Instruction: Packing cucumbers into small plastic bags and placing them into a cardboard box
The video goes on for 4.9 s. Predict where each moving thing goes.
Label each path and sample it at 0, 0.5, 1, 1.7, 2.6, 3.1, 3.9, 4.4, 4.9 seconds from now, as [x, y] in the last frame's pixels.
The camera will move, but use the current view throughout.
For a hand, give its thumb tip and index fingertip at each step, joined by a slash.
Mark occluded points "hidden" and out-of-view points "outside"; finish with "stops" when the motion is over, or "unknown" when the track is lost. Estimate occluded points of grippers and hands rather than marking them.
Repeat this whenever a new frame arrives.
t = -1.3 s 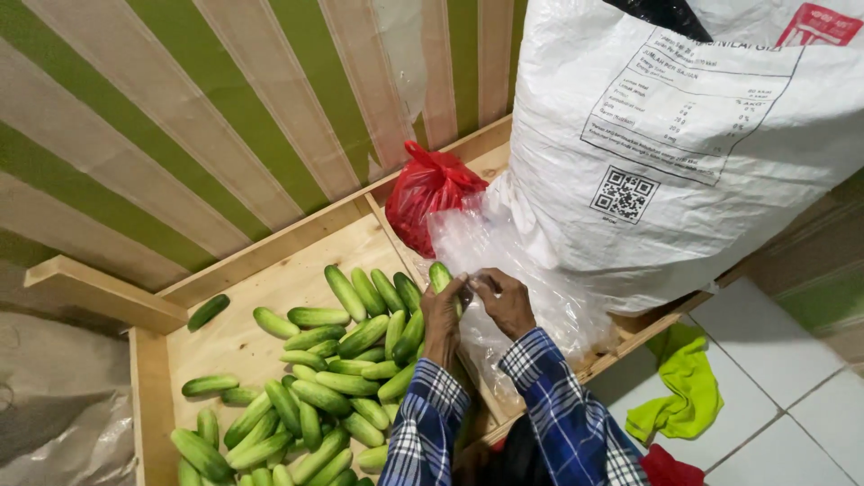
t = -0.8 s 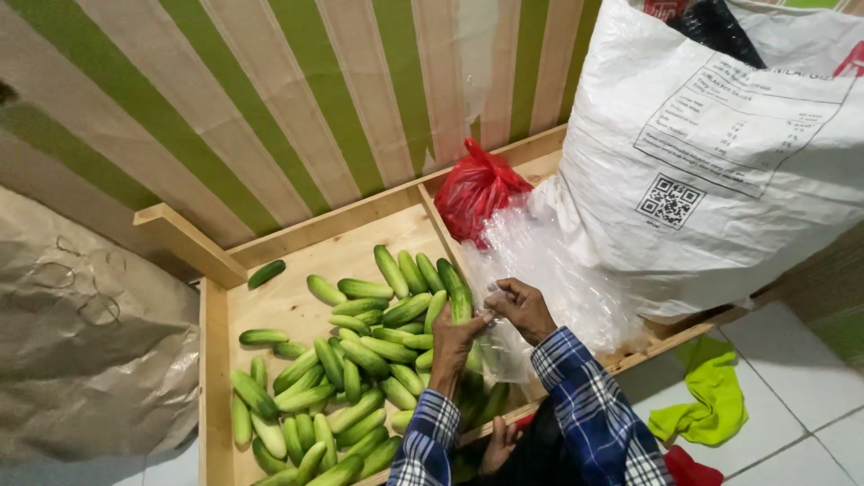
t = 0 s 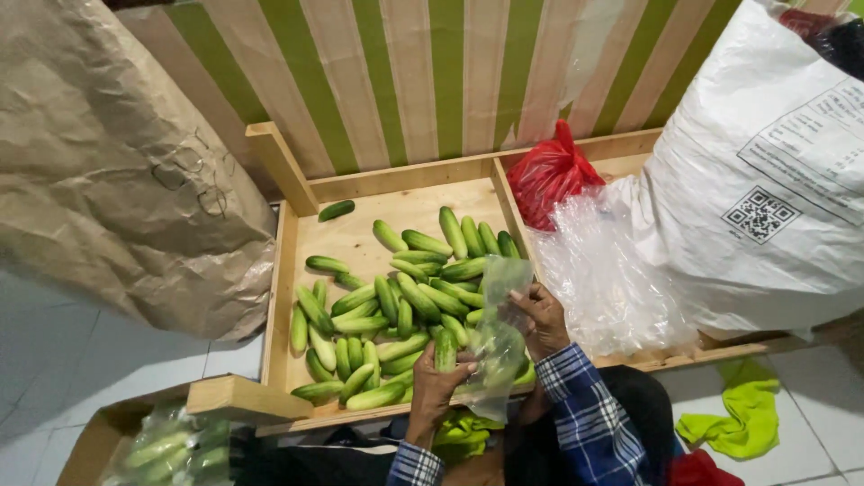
green cucumber: [445, 352] [403, 376] [390, 355] [447, 327] [453, 379] [453, 392] [458, 377] [462, 371] [478, 358]
small clear plastic bag: [497, 337] [471, 330] [433, 356] [431, 351] [403, 379] [396, 365] [373, 401] [360, 400] [422, 367]
left hand: [476, 365]/[463, 346] [430, 380]/[418, 376] [414, 348]/[407, 329] [459, 371]/[412, 329] [414, 396]/[410, 390] [406, 399]/[398, 396] [403, 394]/[408, 384] [398, 375]/[400, 370] [402, 361]/[407, 361]
right hand: [511, 294]/[523, 298] [495, 290]/[508, 288] [440, 340]/[446, 336] [439, 339]/[438, 313] [423, 384]/[433, 366] [429, 397]/[431, 380] [435, 374]/[439, 361] [430, 379]/[434, 348] [475, 360]/[467, 326]

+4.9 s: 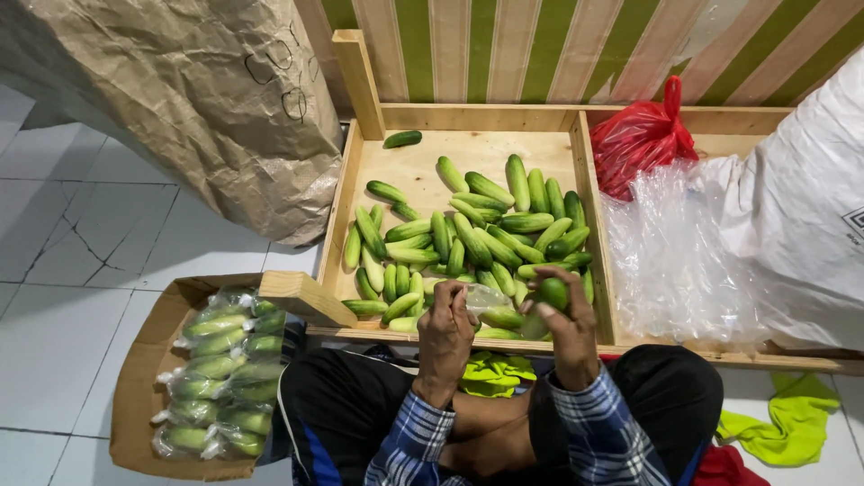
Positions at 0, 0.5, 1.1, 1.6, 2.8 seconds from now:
green cucumber: [545, 302] [511, 289] [497, 297] [494, 308] [481, 311]
small clear plastic bag: [483, 301] [488, 286] [458, 277] [488, 299] [481, 306]
left hand: [465, 291]/[469, 292] [477, 276]/[482, 282] [475, 274]/[478, 279] [473, 269]/[473, 273] [446, 302]/[486, 279]
right hand: [542, 304]/[540, 270] [508, 298]/[518, 263] [490, 313]/[503, 274] [504, 300]/[500, 293] [512, 308]/[503, 312]

